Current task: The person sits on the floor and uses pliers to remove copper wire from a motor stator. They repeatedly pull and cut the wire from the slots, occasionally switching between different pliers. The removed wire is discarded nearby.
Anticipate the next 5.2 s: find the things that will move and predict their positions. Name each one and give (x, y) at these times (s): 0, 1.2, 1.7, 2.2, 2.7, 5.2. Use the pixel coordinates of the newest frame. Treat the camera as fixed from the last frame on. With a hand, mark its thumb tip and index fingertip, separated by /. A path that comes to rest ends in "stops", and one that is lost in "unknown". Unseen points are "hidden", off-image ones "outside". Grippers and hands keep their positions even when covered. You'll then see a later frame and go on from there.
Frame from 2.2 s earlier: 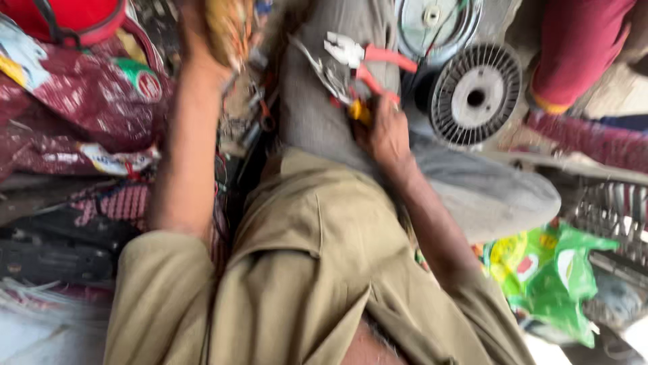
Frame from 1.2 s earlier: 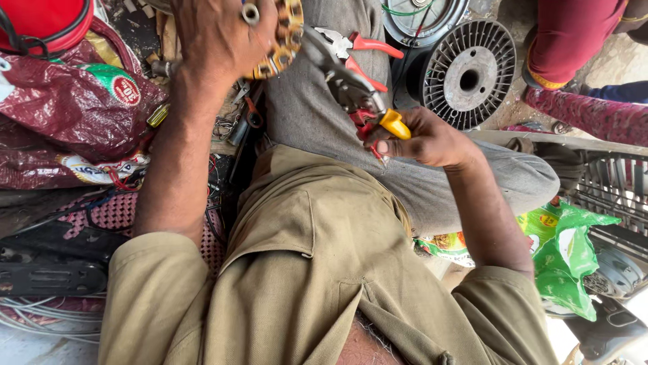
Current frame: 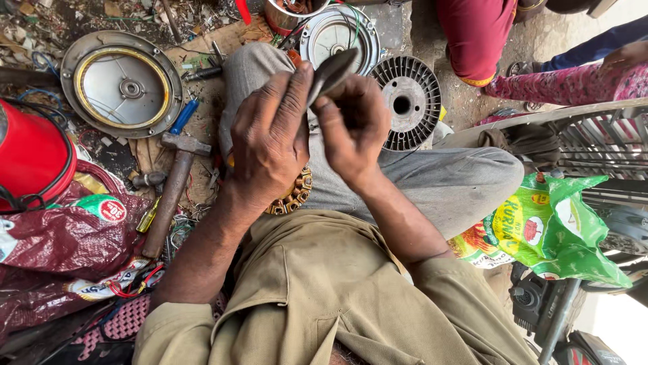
snips with red and yellow handles: (319, 86) (209, 137) (232, 114) (239, 115) (182, 167) (315, 161)
red-handled pliers: hidden (334, 143) (308, 116) (310, 114) (322, 150) (371, 224)
left hand: (301, 103)/(301, 60) (207, 115)/(206, 101) (238, 112)/(225, 84) (245, 113)/(238, 85) (236, 117)/(236, 106) unknown
right hand: (319, 98)/(334, 86) (336, 166)/(338, 154) (341, 146)/(318, 118) (335, 146)/(324, 122) (341, 176)/(329, 184) (353, 197)/(344, 193)

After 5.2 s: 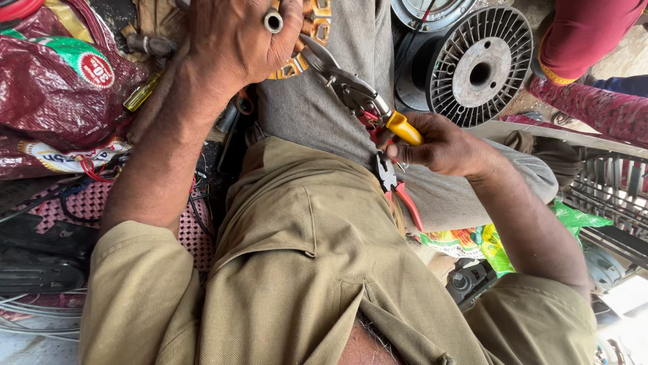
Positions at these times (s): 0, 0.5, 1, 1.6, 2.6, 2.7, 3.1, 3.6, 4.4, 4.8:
motor stator with copper windings: hidden outside outside (251, 3) outside outside outside outside outside outside
snips with red and yellow handles: (362, 99) (315, 61) (297, 56) (309, 79) (308, 56) (306, 56) (295, 58) (257, 9) (282, 46) (270, 37)
right hand: (389, 157)/(379, 147) (334, 113)/(333, 85) (309, 95)/(313, 77) (324, 113)/(343, 104) (323, 104)/(337, 79) (323, 101)/(341, 76) (312, 100)/(319, 70) (276, 49)/(288, 34) (300, 82)/(315, 72) (291, 78)/(308, 64)

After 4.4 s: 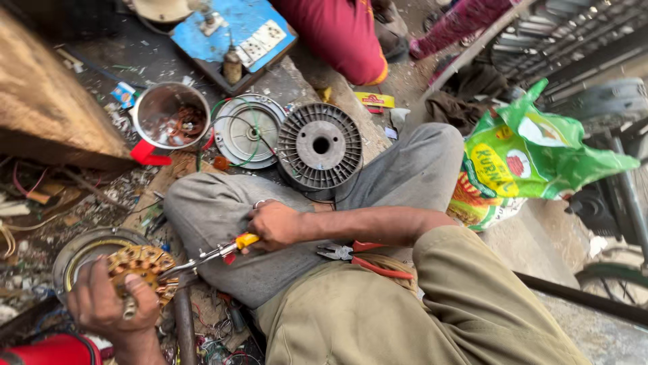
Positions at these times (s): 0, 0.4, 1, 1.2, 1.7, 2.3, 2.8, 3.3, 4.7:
motor stator with copper windings: (142, 276) (114, 294) (118, 283) (121, 280) (131, 268) (160, 267) (127, 293) (141, 276) hidden
snips with red and yellow handles: (221, 251) (205, 260) (201, 255) (206, 250) (205, 251) (231, 248) (216, 257) (214, 253) (238, 281)
left hand: (133, 281)/(108, 266) (101, 296)/(79, 276) (106, 274)/(86, 263) (103, 277)/(87, 269) (114, 255)/(107, 248) (148, 265)/(127, 253) (119, 293)/(90, 270) (121, 262)/(106, 259) (172, 205)/(149, 198)
right hand: (248, 256)/(254, 238) (234, 265)/(241, 243) (230, 255)/(225, 239) (231, 256)/(231, 238) (233, 252)/(236, 235) (256, 256)/(270, 235) (241, 265)/(238, 242) (236, 261)/(231, 243) (281, 308)/(271, 302)

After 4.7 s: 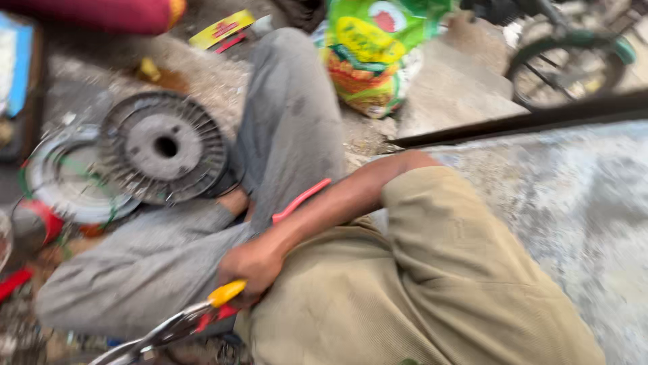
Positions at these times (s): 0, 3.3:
snips with red and yellow handles: (187, 320) (174, 270)
right hand: (246, 309)/(236, 309) (210, 262)/(220, 253)

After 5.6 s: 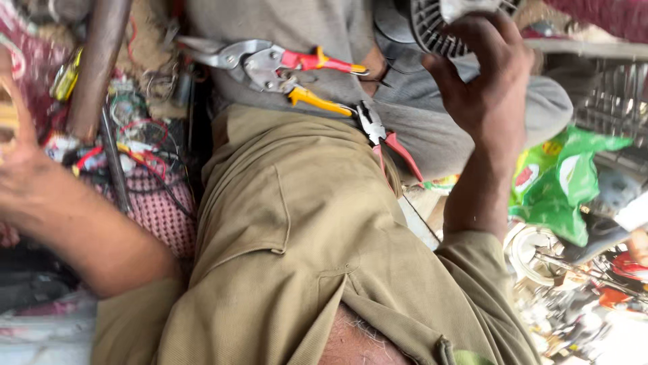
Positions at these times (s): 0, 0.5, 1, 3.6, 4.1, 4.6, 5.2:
motor stator with copper windings: (6, 117) outside outside (17, 21) outside outside (71, 90)
right hand: (432, 64)/(454, 41) (235, 5)/outside outside unknown

